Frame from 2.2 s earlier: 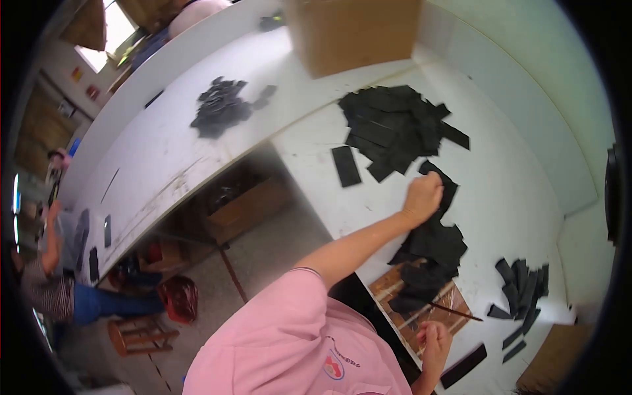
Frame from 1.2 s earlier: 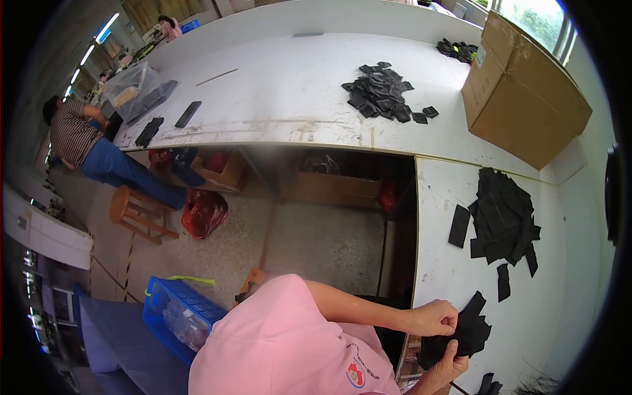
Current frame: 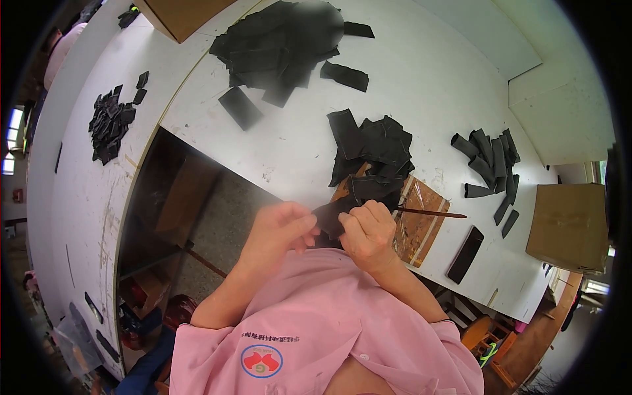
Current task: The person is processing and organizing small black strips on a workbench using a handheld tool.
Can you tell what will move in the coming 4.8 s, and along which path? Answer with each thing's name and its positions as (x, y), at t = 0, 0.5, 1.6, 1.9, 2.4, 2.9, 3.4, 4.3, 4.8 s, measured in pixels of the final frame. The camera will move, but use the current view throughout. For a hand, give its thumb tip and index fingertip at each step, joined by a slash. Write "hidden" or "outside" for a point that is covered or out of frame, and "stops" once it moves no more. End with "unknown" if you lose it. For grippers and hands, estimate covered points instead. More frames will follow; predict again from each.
black fabric sleeve: (334, 215) (326, 217) (328, 202) (326, 211) (341, 223) (363, 267) (424, 253) (423, 215) (437, 211)
left hand: (311, 217)/(310, 220) (306, 225)/(306, 221) (317, 212)/(318, 211) (324, 225)/(318, 214) (325, 219)/(328, 202) (353, 266)/(377, 246) (411, 239)/(414, 233) (421, 219)/(416, 196) (430, 205)/(430, 201)
right hand: (344, 222)/(347, 221) (345, 228)/(341, 219) (331, 221)/(335, 213) (337, 225)/(340, 215) (346, 225)/(346, 236) (370, 247)/(364, 255) (426, 240)/(429, 239) (421, 204)/(415, 214) (420, 220)/(435, 215)

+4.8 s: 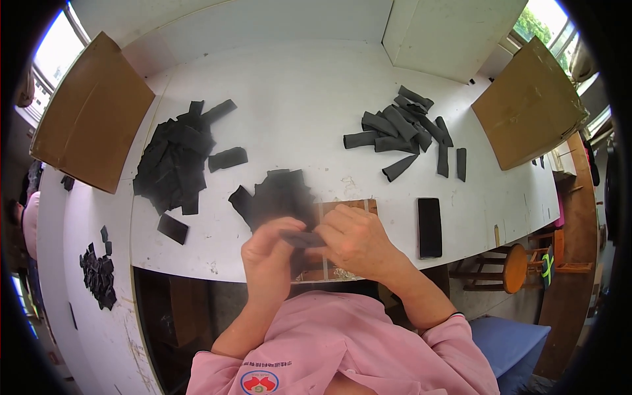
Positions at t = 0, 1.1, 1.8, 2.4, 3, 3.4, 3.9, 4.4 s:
black fabric sleeve: (303, 239) (308, 239) (331, 236) (405, 175) stops
black fabric sleeve: (244, 203) (244, 203) (244, 203) (229, 197) (274, 249) (273, 266) (253, 250) (262, 252)
left hand: (294, 238)/(295, 234) (254, 213)/(262, 215) (274, 211)/(276, 209) (219, 203)/(219, 206) (250, 245)/(257, 243) (252, 257)/(249, 256) (251, 260)/(250, 262) (255, 264)/(255, 262)
right hand: (312, 248)/(327, 235) (311, 248)/(328, 245) (319, 251)/(336, 246) (314, 262)/(316, 259) (278, 224)/(280, 226) (261, 250)/(269, 243) (265, 260)/(265, 254) (273, 270)/(266, 250)

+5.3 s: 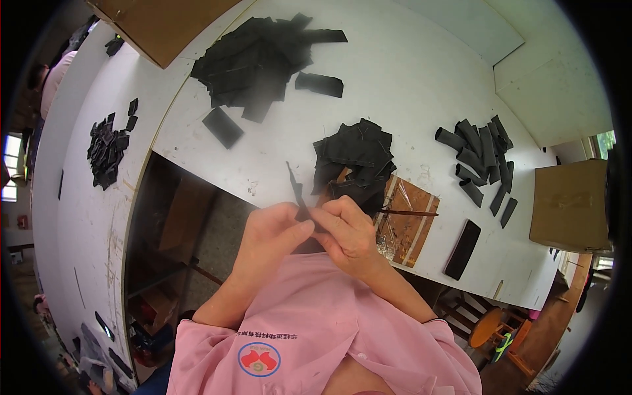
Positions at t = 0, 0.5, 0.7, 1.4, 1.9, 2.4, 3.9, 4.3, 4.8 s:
black fabric sleeve: (299, 196) (320, 206) (319, 209) (318, 214) (295, 186) (325, 214) (403, 260) (434, 235) (456, 252)
left hand: (307, 224)/(306, 228) (305, 225)/(304, 218) (302, 219)/(302, 220) (326, 221)/(325, 216) (320, 201)/(317, 195) (329, 201)/(328, 190) (389, 282)/(407, 246) (389, 247)/(393, 240) (432, 227)/(453, 210)
right hand: (313, 234)/(313, 212) (320, 228)/(326, 219) (321, 232)/(326, 223) (328, 231)/(339, 216) (345, 195)/(346, 187) (343, 201)/(335, 195) (391, 255)/(397, 253) (403, 256)/(417, 254) (445, 230)/(436, 239)

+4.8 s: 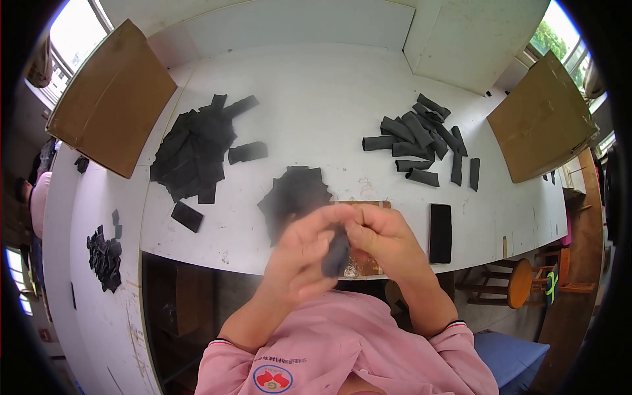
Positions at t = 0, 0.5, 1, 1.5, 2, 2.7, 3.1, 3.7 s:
black fabric sleeve: (337, 252) (322, 220) (325, 228) (339, 249) (327, 239) (320, 224) (333, 236) (328, 232)
left hand: (320, 238)/(349, 214) (309, 205)/(321, 192) (310, 227)/(320, 218) (327, 237)/(336, 231) (313, 227)/(327, 220) (307, 215)/(316, 201) (315, 228)/(321, 213) (311, 229)/(321, 216)
right hand: (350, 234)/(352, 244) (337, 210)/(339, 226) (333, 225)/(335, 234) (347, 239)/(356, 235) (337, 229)/(339, 239) (334, 213)/(336, 226) (337, 218)/(337, 228) (327, 220)/(331, 230)

